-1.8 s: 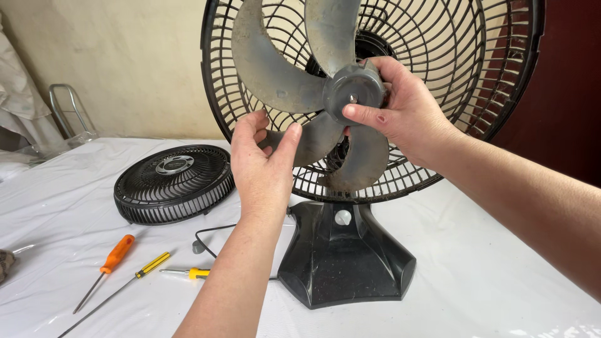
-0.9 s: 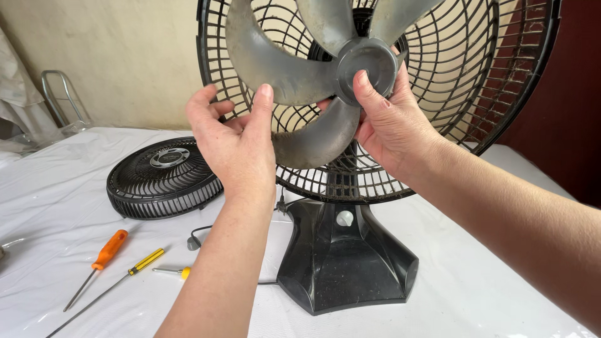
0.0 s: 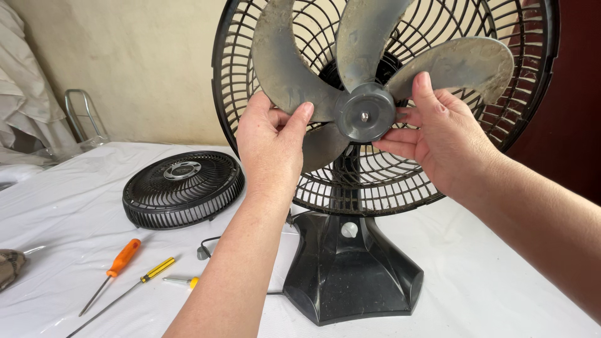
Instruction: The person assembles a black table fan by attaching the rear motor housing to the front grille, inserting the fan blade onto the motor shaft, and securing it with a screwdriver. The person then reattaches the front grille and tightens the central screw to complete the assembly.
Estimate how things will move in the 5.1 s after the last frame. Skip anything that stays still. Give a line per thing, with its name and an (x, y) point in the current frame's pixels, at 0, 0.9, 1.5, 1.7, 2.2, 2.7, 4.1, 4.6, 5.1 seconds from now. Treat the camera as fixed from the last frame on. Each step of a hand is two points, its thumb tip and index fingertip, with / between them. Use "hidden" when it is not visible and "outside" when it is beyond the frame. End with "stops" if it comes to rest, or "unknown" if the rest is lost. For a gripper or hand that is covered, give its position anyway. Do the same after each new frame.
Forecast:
gray plastic fan blade: (364, 113) (369, 113) (362, 115) (358, 124) (354, 127) (344, 128) (391, 116) (368, 125) (374, 122)
left hand: (308, 106)/(297, 99) (356, 142)/(326, 149) (343, 122)/(309, 118) (345, 127)/(302, 112) (340, 134)/(299, 115) (333, 126)/(291, 102) (415, 65)/(394, 42) (337, 104)/(287, 83) (363, 141)/(363, 86)
right hand: (423, 74)/(397, 94) (405, 143)/(382, 172) (414, 124)/(420, 93) (416, 129)/(415, 114) (388, 164)/(397, 157) (361, 177)/(371, 165) (427, 126)/(435, 115) (414, 134)/(430, 106) (410, 109)/(430, 77)

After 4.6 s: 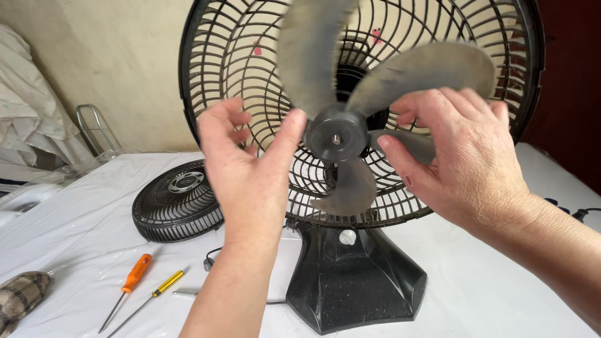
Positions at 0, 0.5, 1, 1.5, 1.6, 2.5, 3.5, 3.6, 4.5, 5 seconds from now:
gray plastic fan blade: (336, 136) (337, 136) (339, 135) (336, 136) (336, 136) (327, 141) (320, 142) (320, 142) (330, 139) (329, 135)
black table fan with rear grille: (352, 164) (352, 164) (352, 164) (352, 164) (352, 164) (352, 164) (352, 164) (348, 159) (342, 154) (345, 148)
left hand: (297, 120)/(245, 103) (334, 153)/(326, 97) (338, 153)/(312, 131) (339, 151)/(314, 137) (339, 150)/(314, 137) (290, 104)/(280, 82) (338, 75)/(374, 51) (343, 89)/(382, 62) (337, 92)/(384, 66) (337, 98)/(393, 77)
right hand: (385, 143)/(400, 112) (368, 124)/(381, 90) (346, 144)/(372, 117) (348, 143)/(367, 120) (348, 142)/(360, 114) (321, 168)/(318, 139) (323, 173)/(327, 146) (321, 175)/(311, 135) (340, 175)/(319, 136) (333, 173)/(318, 126)

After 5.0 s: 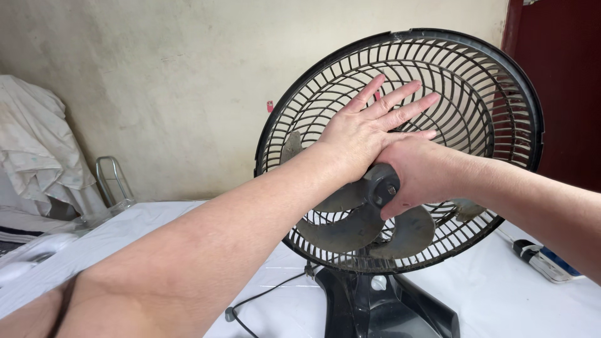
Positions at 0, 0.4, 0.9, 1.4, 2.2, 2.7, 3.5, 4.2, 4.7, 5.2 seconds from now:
gray plastic fan blade: (379, 186) (377, 186) (379, 184) (388, 189) (393, 187) (390, 186) (384, 189) (382, 186) (382, 186) (377, 190)
left hand: (381, 153)/(431, 136) (374, 163)/(431, 138) (373, 159)/(434, 136) (374, 235)/(358, 224) (307, 195)/(300, 194) (318, 216)/(319, 214) (386, 195)/(395, 203) (377, 202)/(380, 209) (349, 197)/(342, 202) (330, 198)/(353, 203)
right hand: (387, 221)/(366, 178) (390, 218)/(374, 182) (391, 220)/(368, 181) (391, 217)/(369, 185) (405, 156)/(395, 164) (402, 156)/(390, 163) (407, 161)/(391, 166) (409, 160)/(392, 162) (408, 159)/(387, 169) (406, 168)/(385, 177)

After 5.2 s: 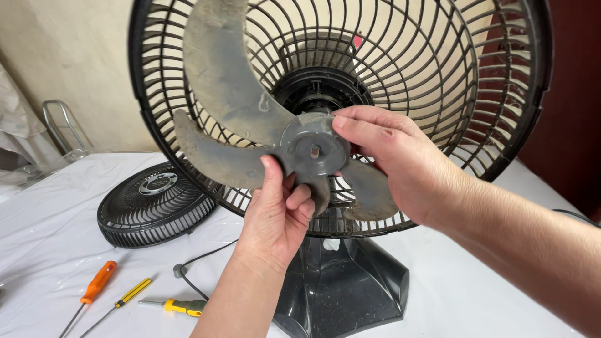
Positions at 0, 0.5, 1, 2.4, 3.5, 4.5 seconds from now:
gray plastic fan blade: (315, 148) (320, 171) (311, 182) (271, 183) (286, 146) (296, 153)
black table fan with rear grille: (338, 160) (342, 155) (347, 165) (296, 176) (312, 181) (307, 187)
left hand: (261, 157)/(293, 163) (254, 173)/(303, 177) (251, 183)/(300, 185) (239, 205)/(276, 192) (249, 161)/(276, 161) (240, 86)/(184, 34)
right hand: (341, 120)/(320, 132) (356, 152)/(333, 151) (344, 169)/(328, 156) (310, 156)/(298, 149) (319, 136)/(306, 126) (316, 152)/(327, 133)

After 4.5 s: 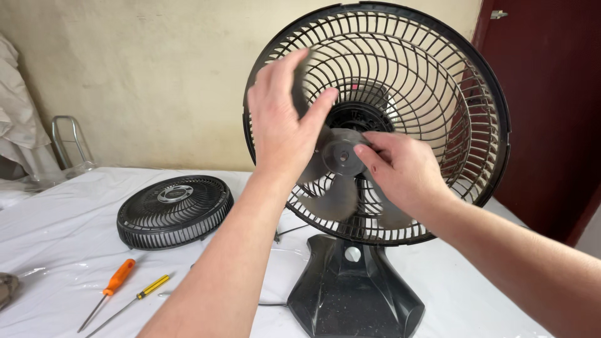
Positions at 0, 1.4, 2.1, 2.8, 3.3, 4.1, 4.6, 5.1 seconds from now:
gray plastic fan blade: (344, 154) (347, 156) (342, 156) (345, 154) (346, 154) (342, 167) (345, 179) (353, 170)
left hand: (328, 101)/(301, 66) (347, 180)/(308, 158) (332, 179)/(311, 131) (344, 177)/(305, 146) (375, 187)/(320, 156) (375, 197)/(317, 169) (383, 208)/(324, 178) (377, 195)/(322, 168)
right hand: (362, 153)/(366, 143) (362, 171)/(394, 159) (352, 177)/(379, 178) (409, 84)/(412, 52) (417, 62)/(430, 64) (436, 76)/(445, 73) (449, 89)/(449, 98) (447, 73)/(445, 67)

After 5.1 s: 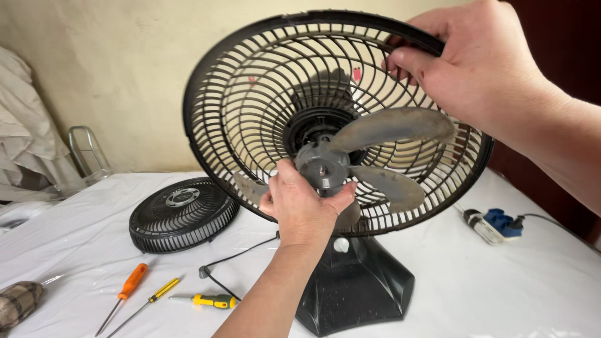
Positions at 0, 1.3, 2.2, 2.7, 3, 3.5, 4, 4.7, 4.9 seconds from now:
gray plastic fan blade: (325, 168) (298, 151) (298, 151) (298, 151) (298, 151) (298, 151) (310, 148) (310, 153) (309, 153)
black table fan with rear grille: (338, 169) (322, 175) stops
orange-handled screwdriver: (125, 294) (125, 294) (128, 288) (159, 227) (247, 239) (364, 179) (341, 156) (350, 160) (359, 160)
left hand: (353, 189)/(297, 168) outside (115, 321)/(117, 322) (121, 276)/(143, 267) (206, 250)/(220, 249) (230, 154)/(195, 154) (230, 150)/(223, 147) (257, 152)/(214, 125) (259, 152)/(242, 144)
right hand: (398, 62)/(396, 55) (193, 331)/(193, 315) (220, 332)/(218, 310) (154, 250)/(180, 207) (260, 233)/(259, 220) (369, 201)/(377, 180) (345, 183)/(356, 156) (352, 187)/(364, 161) (357, 182)/(371, 158)

